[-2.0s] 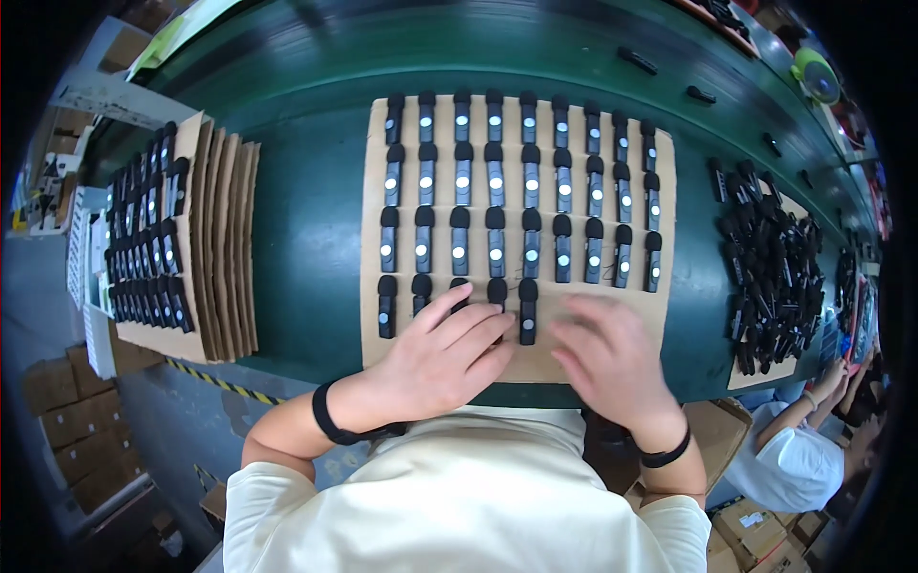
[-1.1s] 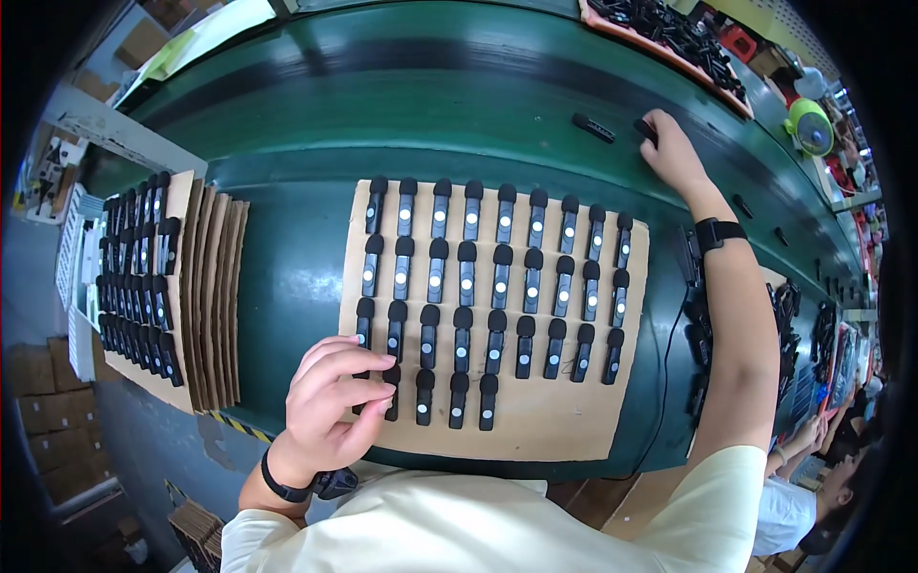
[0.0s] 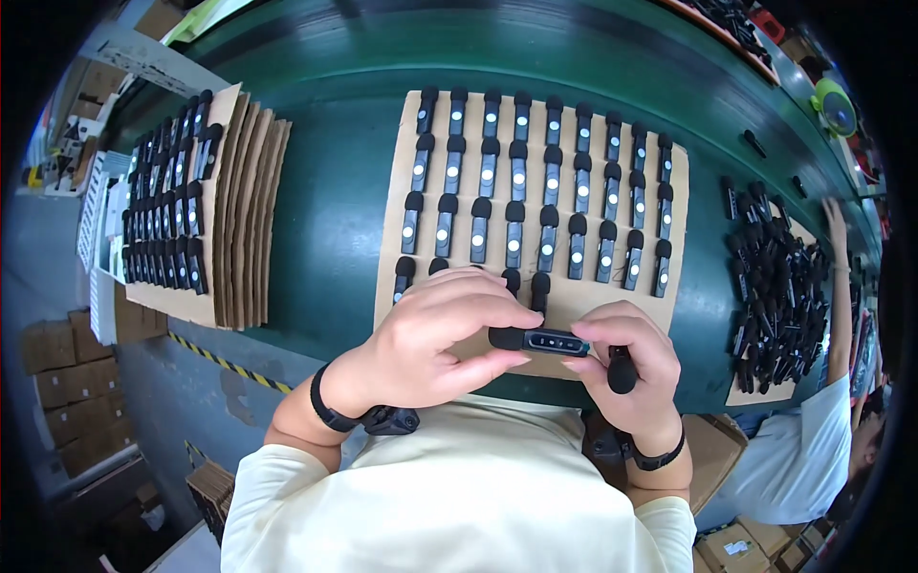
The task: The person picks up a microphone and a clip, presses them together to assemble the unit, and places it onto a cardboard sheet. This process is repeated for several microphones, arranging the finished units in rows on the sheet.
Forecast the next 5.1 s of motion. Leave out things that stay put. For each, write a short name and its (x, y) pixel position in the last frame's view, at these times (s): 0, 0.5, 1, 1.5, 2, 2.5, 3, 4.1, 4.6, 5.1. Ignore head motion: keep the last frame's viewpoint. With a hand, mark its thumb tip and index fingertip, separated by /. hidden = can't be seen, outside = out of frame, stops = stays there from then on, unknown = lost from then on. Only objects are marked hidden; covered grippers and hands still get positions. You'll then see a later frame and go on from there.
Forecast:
black clip-on microphone: (539, 341) (518, 351) (523, 349) (580, 328) (568, 323) (571, 305) stops
black clip-on microphone: (621, 370) (601, 382) (598, 375) (615, 375) (579, 376) (581, 362) (550, 345) (548, 345) (607, 322) (599, 317)
left hand: (517, 357)/(529, 321) (508, 360)/(515, 330) (514, 357)/(525, 330) (496, 339)/(504, 313) (491, 328)/(496, 305) (522, 364)/(540, 344) (519, 359)/(527, 323) (524, 352)/(531, 325) (491, 326)/(494, 306) (465, 305)/(465, 284)
right hand: (561, 361)/(576, 328) (541, 362)/(554, 339) (543, 362)/(552, 335) (591, 352)/(591, 326) (570, 363)/(571, 343) (557, 363)/(559, 322) (551, 365)/(560, 330) (542, 360)/(565, 337) (602, 350)/(618, 333) (593, 361)/(593, 352)

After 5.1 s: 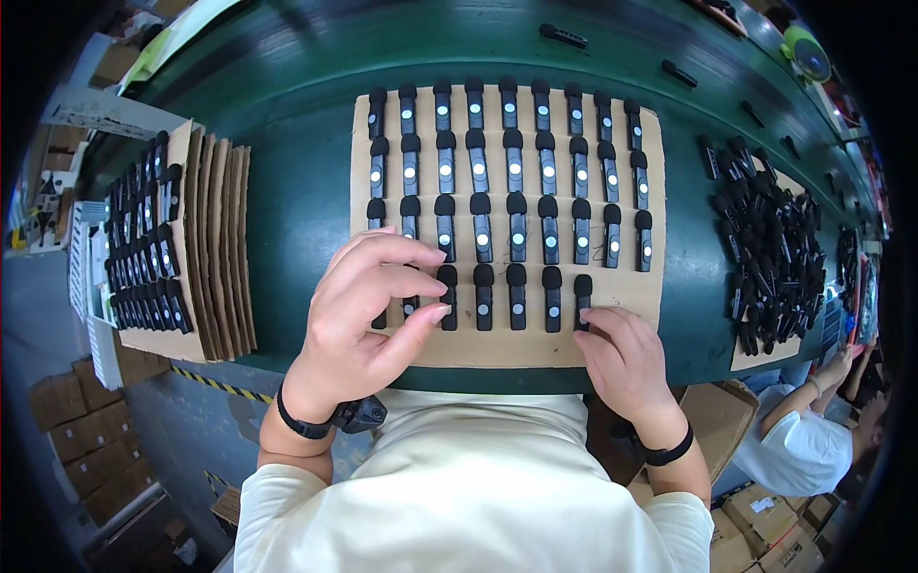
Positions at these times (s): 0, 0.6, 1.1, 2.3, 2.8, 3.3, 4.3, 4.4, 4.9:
black clip-on microphone: (564, 36) (564, 36) (512, 35) (444, 297) (466, 336) (475, 334) (524, 331) (535, 334) (614, 310)
black clip-on microphone: (678, 73) (678, 73) (644, 58) (639, 334) (565, 363) (580, 352) (556, 345) (576, 348) (669, 328)
left hand: (437, 309)/(432, 288) (406, 68)/(405, 48) (484, 28)/(482, 18) (436, 321)/(435, 279) (463, 355)/(461, 318) (473, 355)/(472, 316) (504, 342)/(523, 320) (515, 347)/(538, 325) (597, 352)/(615, 340)
right hand: (586, 345)/(584, 336) (711, 205)/(712, 175) (656, 69)/(653, 49) (622, 330)/(639, 297) (552, 353)/(565, 322) (559, 349)/(569, 320) (544, 340)/(549, 314) (559, 339)/(567, 318) (651, 340)/(666, 331)

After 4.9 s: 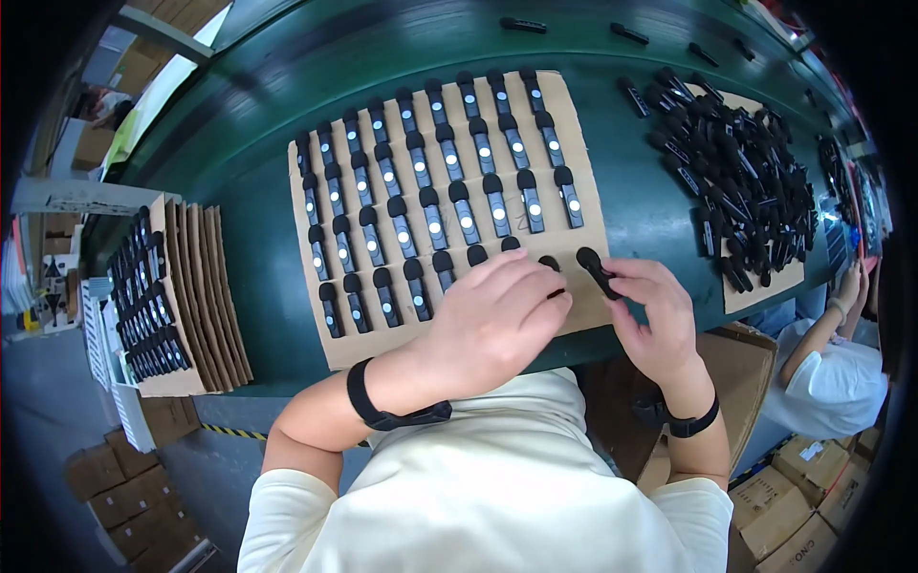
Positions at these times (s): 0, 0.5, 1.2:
left hand: (544, 320)/(557, 302) (552, 322)/(564, 303) (521, 306)/(540, 299)
right hand: (609, 296)/(617, 281) (599, 307)/(595, 293) (736, 363)/(743, 354)

